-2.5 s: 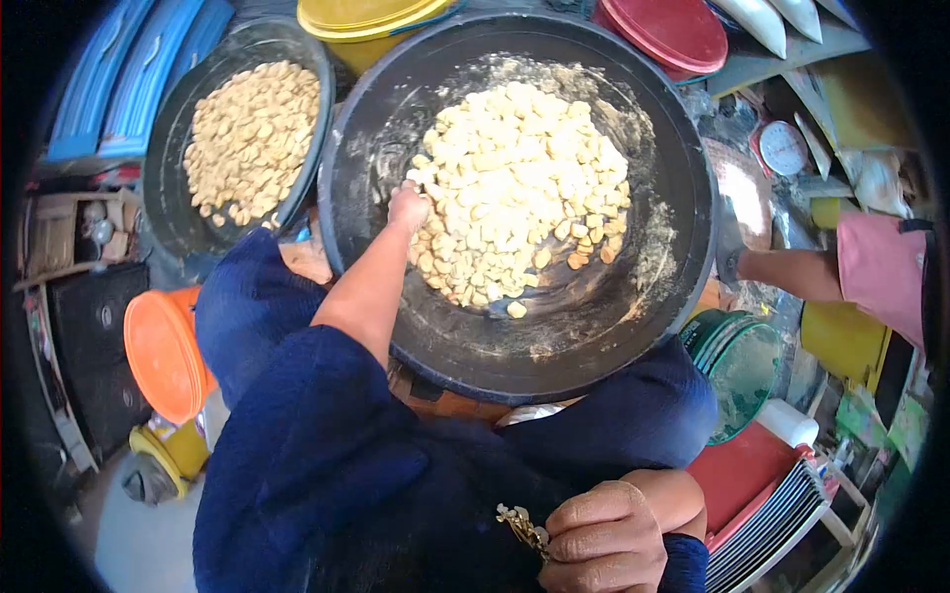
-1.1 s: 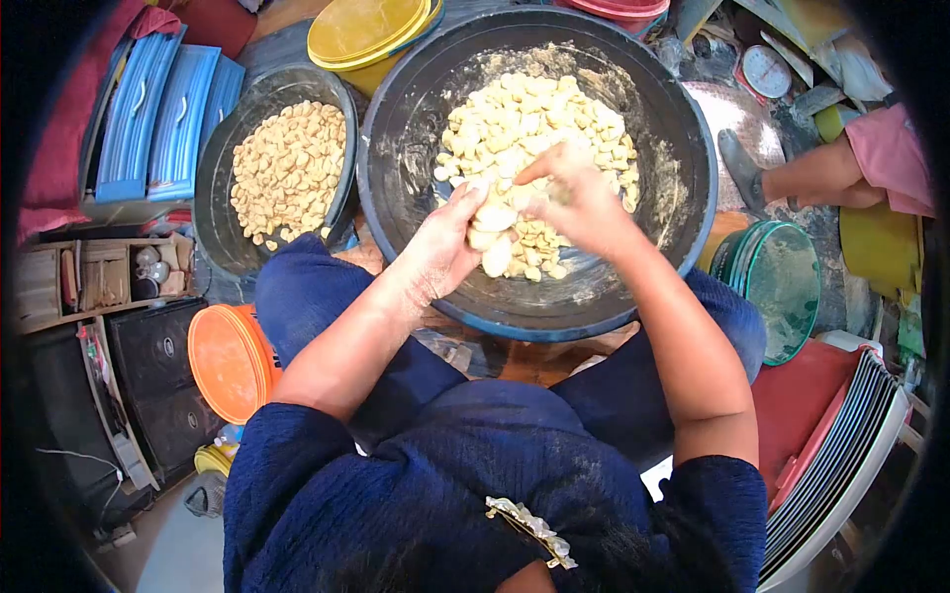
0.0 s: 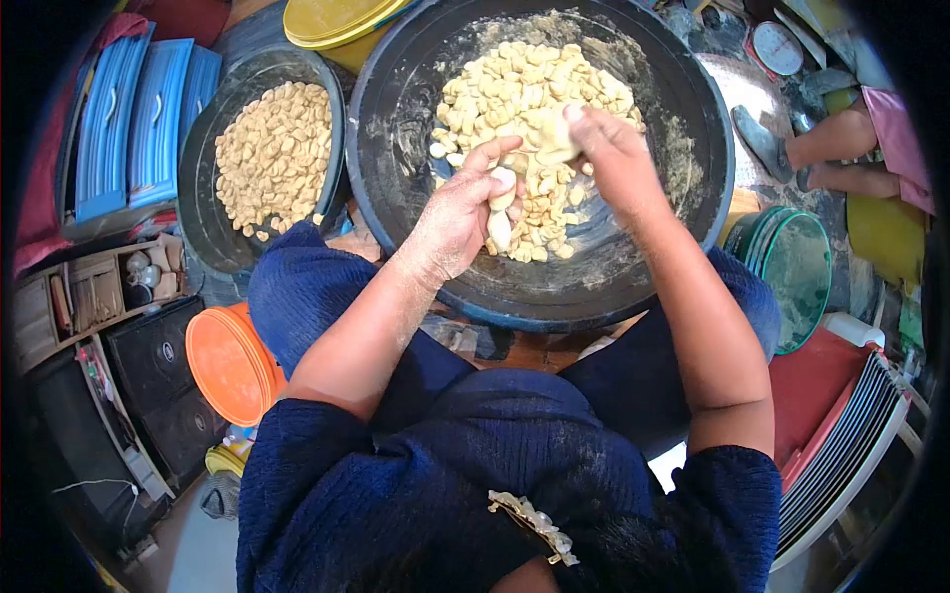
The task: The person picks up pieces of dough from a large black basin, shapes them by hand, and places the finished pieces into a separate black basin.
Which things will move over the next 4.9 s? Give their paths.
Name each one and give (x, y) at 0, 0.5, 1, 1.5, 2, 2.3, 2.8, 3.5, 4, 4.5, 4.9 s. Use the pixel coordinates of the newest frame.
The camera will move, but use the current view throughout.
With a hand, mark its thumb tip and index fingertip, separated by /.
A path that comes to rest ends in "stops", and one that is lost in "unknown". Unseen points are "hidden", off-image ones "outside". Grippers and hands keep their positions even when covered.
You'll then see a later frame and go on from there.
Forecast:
clump of pale dough pieces: (512, 181) (488, 159) hidden hidden hidden hidden hidden hidden hidden hidden hidden
left hand: (509, 172)/(522, 144) (472, 146)/(479, 129) (452, 169)/(452, 172) (518, 227)/(495, 206) (473, 173)/(476, 177) (545, 205)/(550, 205) (461, 164)/(460, 165) (530, 219)/(526, 228) (495, 172)/(499, 174) (482, 184)/(488, 195) (525, 191)/(533, 190)
right hand: (563, 125)/(557, 119) (494, 172)/(509, 132) (578, 164)/(587, 161) (561, 197)/(575, 175) (493, 183)/(477, 198) (569, 165)/(591, 156) (593, 184)/(607, 192) (521, 131)/(533, 121) (557, 192)/(559, 179) (518, 199)/(509, 210) (550, 187)/(537, 183)

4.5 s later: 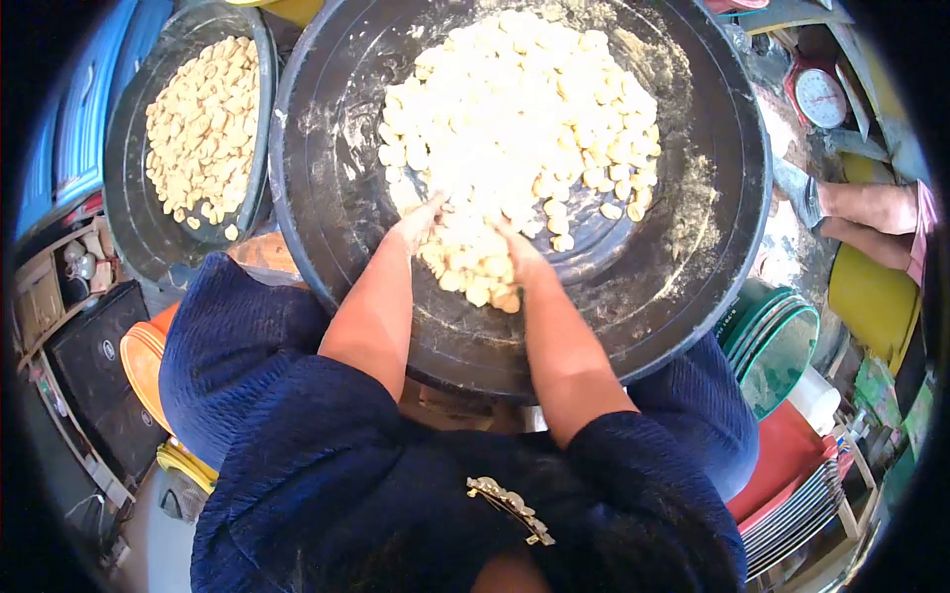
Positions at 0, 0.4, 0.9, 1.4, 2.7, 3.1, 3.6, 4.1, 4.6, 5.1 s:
small lump of pale dough: hidden hidden hidden (487, 250) (444, 305) (515, 278) (385, 299) (469, 238) (399, 308) (427, 269)
left hand: (449, 191)/(453, 202) (502, 217)/(511, 214) (484, 260)/(479, 234) (498, 206)/(499, 205) (441, 338)/(443, 312) (450, 353)/(456, 349) (327, 202)/(356, 260) (407, 205)/(439, 156) (243, 237)/(385, 130) (385, 254)/(410, 212)
right hand: (490, 217)/(477, 225) (538, 234)/(520, 219) (571, 203)/(579, 183) (488, 259)/(489, 242) (451, 319)/(437, 257) (606, 214)/(615, 189) (518, 235)/(502, 192) (489, 258)/(498, 198) (397, 334)/(412, 278) (400, 300)/(416, 242)

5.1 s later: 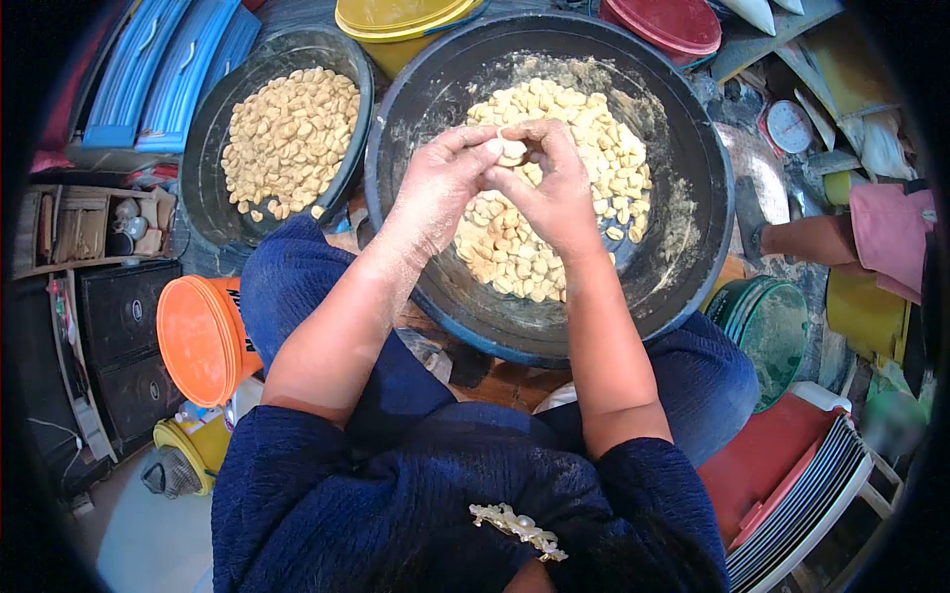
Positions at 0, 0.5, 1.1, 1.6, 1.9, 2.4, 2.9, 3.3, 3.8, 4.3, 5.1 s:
small lump of pale dough: (509, 151) (499, 166) (501, 161) (482, 151) (492, 150) (492, 154) (483, 151) (495, 158) hidden hidden hidden
left hand: (491, 141)/(500, 134) (494, 149)/(498, 152) (488, 150)/(506, 143) (472, 134)/(485, 128) (482, 139)/(481, 130) (493, 142)/(493, 130) (473, 135)/(484, 126) (495, 148)/(495, 134) (453, 217)/(449, 214) (523, 266)/(508, 253) (484, 215)/(486, 224)
right hand: (495, 163)/(510, 130) (522, 137)/(527, 123) (511, 146)/(514, 120) (504, 161)/(505, 118) (496, 164)/(497, 145) (511, 153)/(512, 140) (486, 174)/(485, 148) (500, 152)/(509, 130) (603, 239)/(614, 248) (599, 192)/(608, 189) (500, 266)/(507, 265)

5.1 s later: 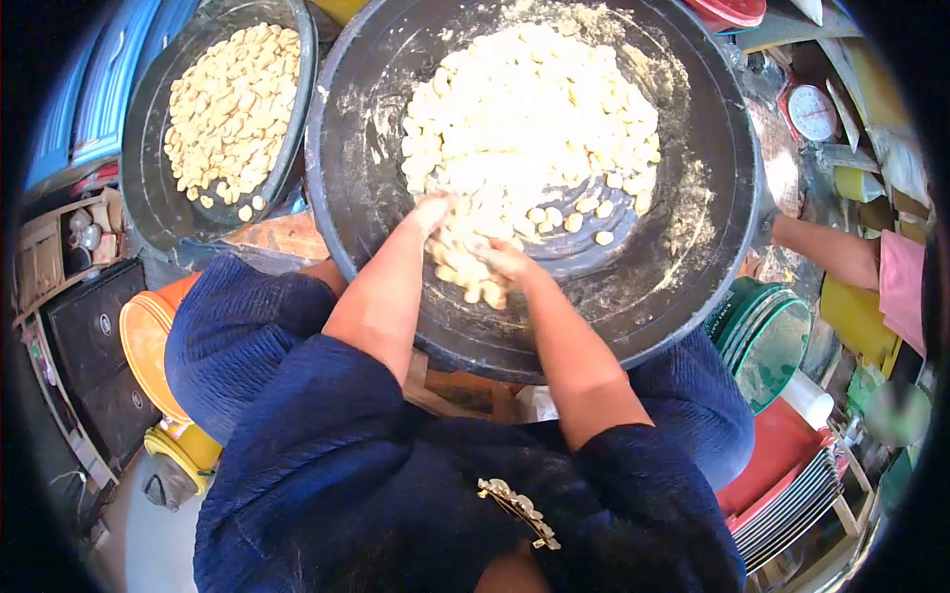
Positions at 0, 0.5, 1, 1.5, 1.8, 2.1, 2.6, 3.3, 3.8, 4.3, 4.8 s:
handful of floured dough pieces: (468, 259) (476, 272) (491, 279) (345, 174) (140, 89) hidden hidden hidden hidden hidden hidden
left hand: (461, 190)/(463, 198) (490, 227)/(486, 236) (470, 306)/(482, 256) (318, 159)/(322, 119) (98, 93)/(94, 89) (422, 105)/(417, 91) (448, 194)/(438, 197) (528, 217)/(535, 210) (446, 181)/(446, 185) (514, 238)/(513, 244) (423, 163)/(418, 173)
right hand: (480, 246)/(488, 241) (508, 229)/(501, 243) (486, 264)/(483, 251) (338, 124)/(329, 124) outside (479, 214)/(498, 181) (605, 187)/(633, 194) (536, 207)/(531, 194) (583, 235)/(593, 240) (537, 168)/(537, 150) (586, 207)/(590, 214)

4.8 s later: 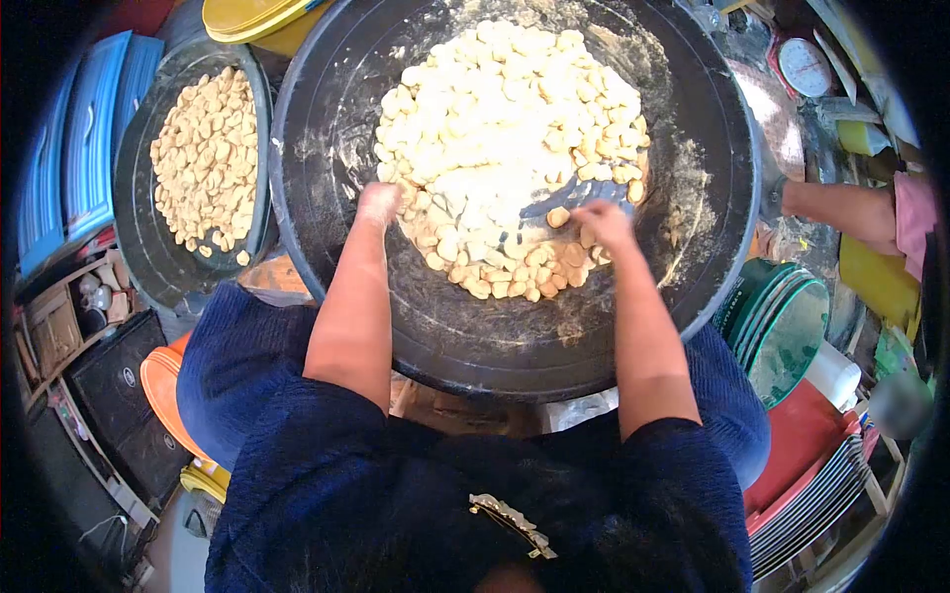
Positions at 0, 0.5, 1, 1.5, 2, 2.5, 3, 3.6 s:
handful of floured dough pieces: hidden (472, 281) (483, 274) (493, 272) (144, 180) hidden hidden hidden
clump of stuck pale dough: hidden hidden hidden hidden hidden (464, 148) (483, 184) (535, 400)
left hand: (402, 186)/(400, 197) (460, 232)/(461, 237) (478, 308)/(469, 250) (478, 278)/(480, 244) (112, 201)/(92, 182) (410, 148)/(389, 121) (473, 180)/(466, 162) (533, 426)/(600, 276)
right hand: (574, 208)/(580, 214) (464, 266)/(464, 273) (487, 303)/(500, 255) (488, 270)/(494, 242) (138, 129)/(137, 147) (489, 165)/(520, 132) (497, 183)/(498, 161) (668, 482)/(681, 353)

